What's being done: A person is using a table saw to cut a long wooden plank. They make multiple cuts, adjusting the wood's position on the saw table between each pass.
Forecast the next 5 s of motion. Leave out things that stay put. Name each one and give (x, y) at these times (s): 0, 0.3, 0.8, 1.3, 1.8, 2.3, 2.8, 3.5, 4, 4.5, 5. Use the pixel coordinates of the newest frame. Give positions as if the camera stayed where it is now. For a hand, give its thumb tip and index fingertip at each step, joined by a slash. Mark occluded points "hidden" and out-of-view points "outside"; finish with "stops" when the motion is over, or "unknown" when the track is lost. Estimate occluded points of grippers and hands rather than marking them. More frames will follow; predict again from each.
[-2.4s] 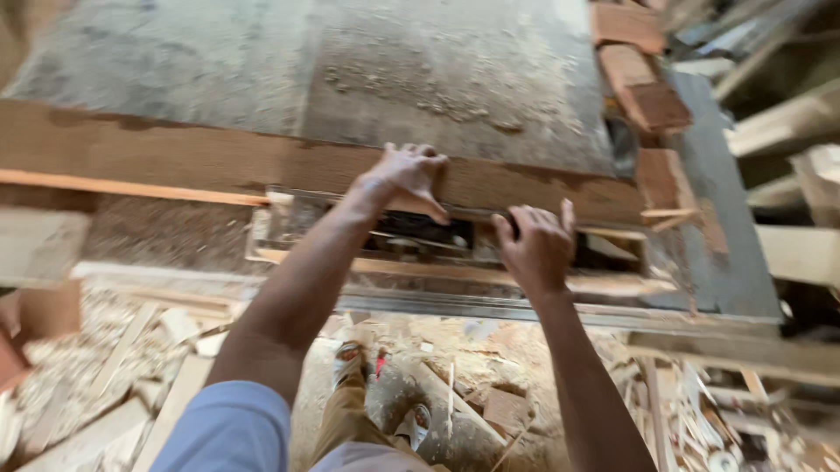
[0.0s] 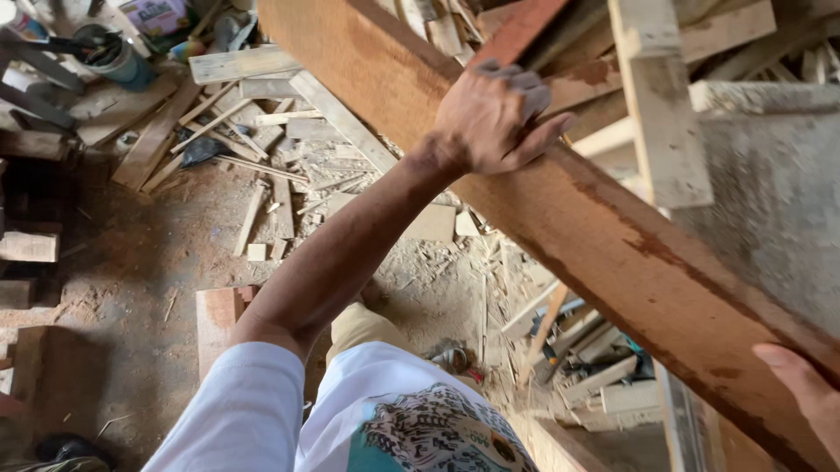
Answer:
brown wooden plank with dark stains: (564, 216) (410, 187) (320, 129) (245, 98) (234, 99) (232, 118) (224, 109) (268, 111) stops
long red wooden plank: (522, 29) (522, 29) (522, 29) (522, 29) (522, 29) (522, 29) (522, 29) (522, 29) (525, 28) (499, 18) (487, 63)
left hand: (567, 124)/(526, 127) (339, 79)/(315, 98) (236, 56)/(216, 72) (178, 53)/(167, 66) (217, 163)/(208, 172) (234, 207)/(225, 221) (230, 149)/(223, 133) (365, 58)/(361, 45) (437, 97)/(441, 74) (441, 81)/(430, 104) (434, 114)/(427, 137)

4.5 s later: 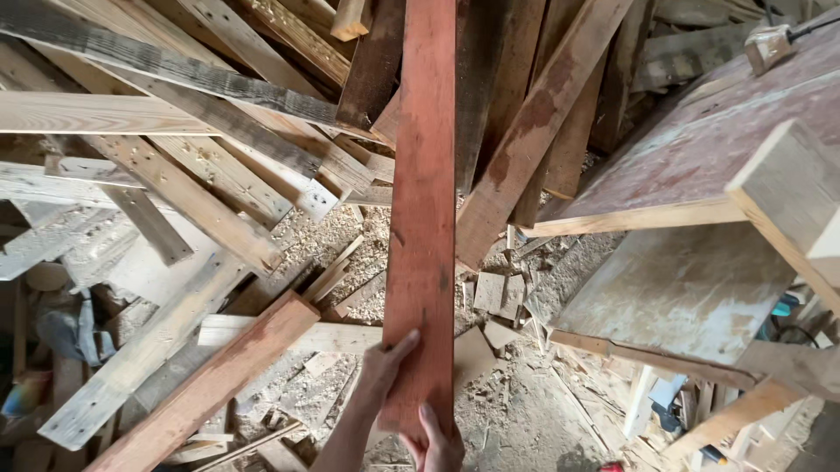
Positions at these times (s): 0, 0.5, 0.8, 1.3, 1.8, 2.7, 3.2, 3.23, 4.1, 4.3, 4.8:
long red wooden plank: (425, 184) (464, 273) (511, 281) (534, 301) (523, 320) outside outside outside outside outside outside
left hand: (421, 336)/(414, 348) (478, 450)/(467, 443) outside/(531, 466) (483, 222)/(525, 208) (509, 274)/(517, 277) outside unknown
right hand: (426, 405)/(436, 405) (494, 271)/(505, 291) (518, 281)/(521, 276) (553, 400)/(564, 376) outside unknown

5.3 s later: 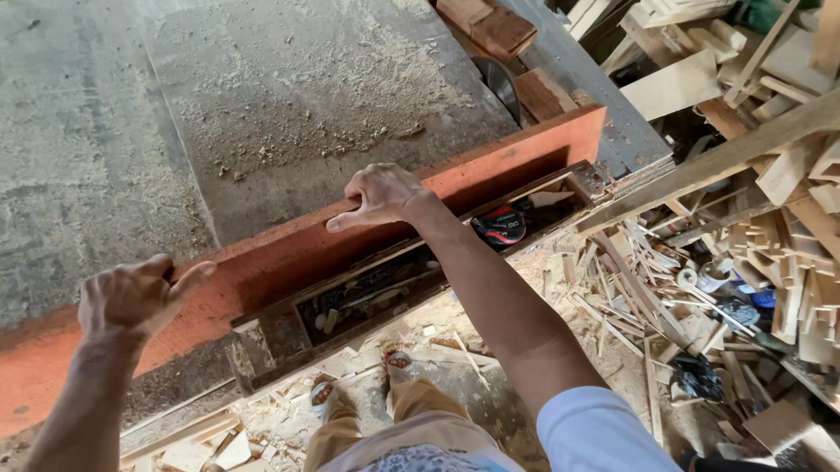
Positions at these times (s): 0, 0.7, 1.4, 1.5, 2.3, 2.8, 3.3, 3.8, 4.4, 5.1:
long red wooden plank: (282, 262) (290, 261) (184, 306) (163, 318) (193, 301) (208, 291) (221, 291) (207, 309) (216, 307) (328, 248)
left hand: (201, 274)/(163, 295) (209, 245)/(176, 286) (216, 243)/(204, 278) (214, 249)/(199, 282) (229, 241)/(204, 266) (226, 249)/(194, 272) (231, 245)/(192, 280) (241, 256)/(208, 289) (246, 250)/(211, 284) (276, 273)/(247, 233)
right hand: (330, 228)/(370, 206) (329, 216)/(353, 202) (340, 221)/(348, 205) (339, 223)/(346, 207) (346, 214)/(356, 201) (346, 215)/(352, 202) (340, 217)/(351, 204) (347, 222)/(359, 209) (346, 220)/(358, 208) (404, 224)/(404, 195)

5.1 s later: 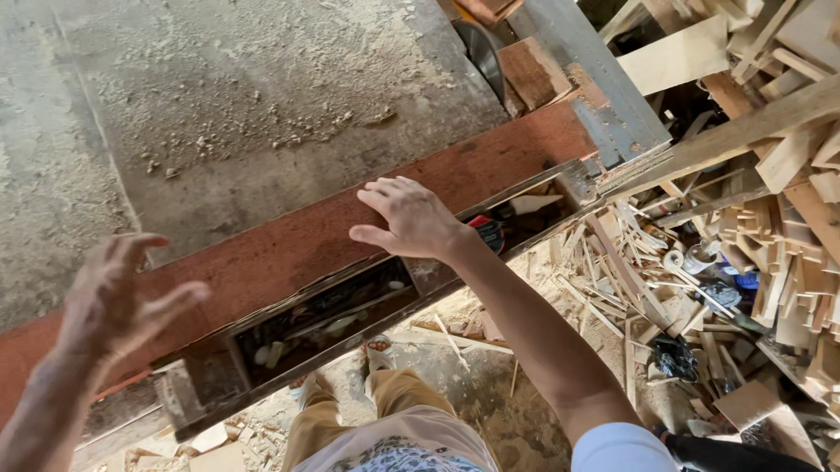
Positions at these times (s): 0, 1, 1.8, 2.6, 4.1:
long red wooden plank: (262, 262) (235, 289) (280, 253) (279, 222) (266, 185)
sliding saw sled with wooden box fence: (394, 282) (394, 280) (396, 268) (390, 240) (364, 205)
left hand: (202, 292)/(167, 243) (375, 277)/(315, 232) (362, 277)/(316, 202) (355, 242)/(310, 169) (340, 204)/(296, 136)
right hand: (352, 234)/(358, 195) (422, 238)/(429, 220) (424, 258)/(434, 214) (414, 224)/(422, 183) (392, 186)/(400, 149)

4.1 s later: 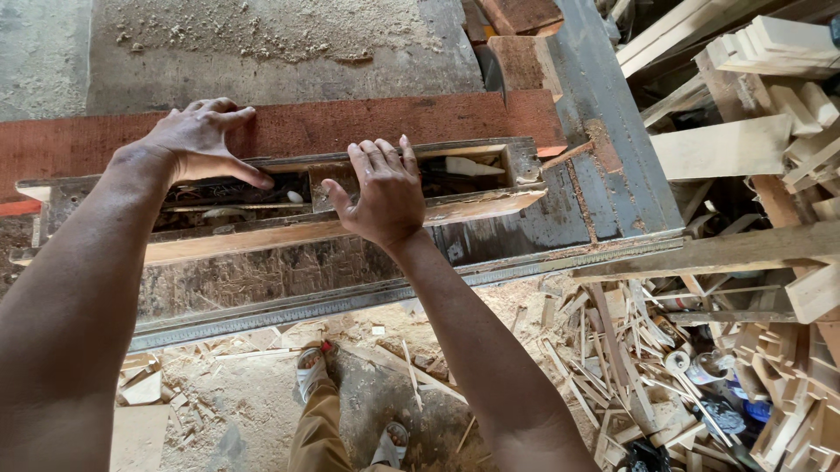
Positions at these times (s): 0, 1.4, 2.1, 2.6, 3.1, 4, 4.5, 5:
long red wooden plank: (197, 144) (195, 114) (195, 97) (173, 86) (126, 140) (76, 199) (6, 209) outside
sliding saw sled with wooden box fence: (295, 194) (289, 169) (289, 153) (293, 141) (304, 186) (322, 236) (315, 245) (312, 247)
left hand: (270, 186)/(255, 107) (267, 155)/(252, 81) (266, 138)/(249, 67) (267, 131)/(248, 64) (274, 184)/(252, 109) (282, 234)/(257, 149) (276, 237)/(249, 154) (63, 150)/(50, 165)
right hand: (327, 182)/(351, 147) (323, 154)/(348, 120) (323, 138)/(346, 106) (330, 130)/(348, 93) (330, 180)/(354, 144) (322, 230)/(359, 192) (328, 220)/(361, 201) (164, 176)/(187, 154)

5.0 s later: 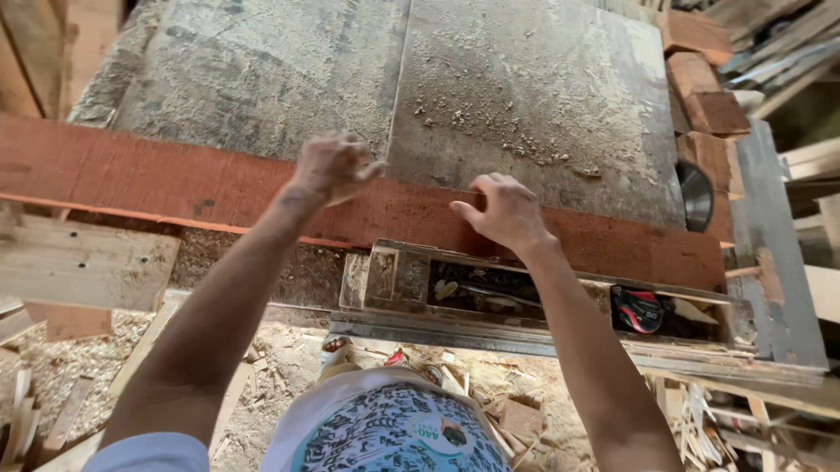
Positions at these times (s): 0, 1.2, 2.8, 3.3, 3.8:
long red wooden plank: (322, 203) (338, 172) (394, 160) (449, 253) (409, 289)
left hand: (386, 167)/(358, 170) (340, 108)/(314, 136) outside (381, 5)/(341, 36) (437, 98)/(412, 114)
right hand: (455, 209)/(470, 195) (415, 174)/(459, 160) (473, 164)/(508, 214) (508, 267)/(498, 306) (427, 319)/(391, 277)

